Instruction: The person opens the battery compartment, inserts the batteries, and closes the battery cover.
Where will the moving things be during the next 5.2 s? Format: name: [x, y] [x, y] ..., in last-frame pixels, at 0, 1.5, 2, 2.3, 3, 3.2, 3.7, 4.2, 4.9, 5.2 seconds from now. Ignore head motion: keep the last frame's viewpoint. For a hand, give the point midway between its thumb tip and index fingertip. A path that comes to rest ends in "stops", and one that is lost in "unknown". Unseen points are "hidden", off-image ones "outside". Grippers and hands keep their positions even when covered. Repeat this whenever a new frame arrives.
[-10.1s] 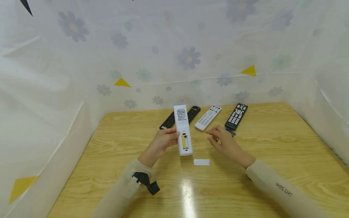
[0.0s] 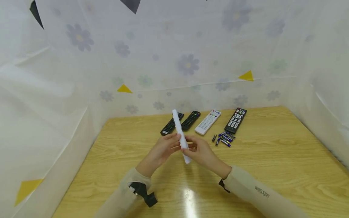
white remote control with colored buttons: [181, 136] [164, 144] [158, 151] [156, 156] [150, 157] [149, 156] [148, 157] [147, 162] stops
left hand: [182, 136] [160, 145] [154, 152] [152, 156] [147, 158] [145, 158] [144, 159] [146, 149] [167, 131] [174, 127]
right hand: [184, 143] [168, 154] [162, 161] [159, 165] [154, 166] [153, 165] [153, 165] [160, 164] [182, 159] [194, 156]

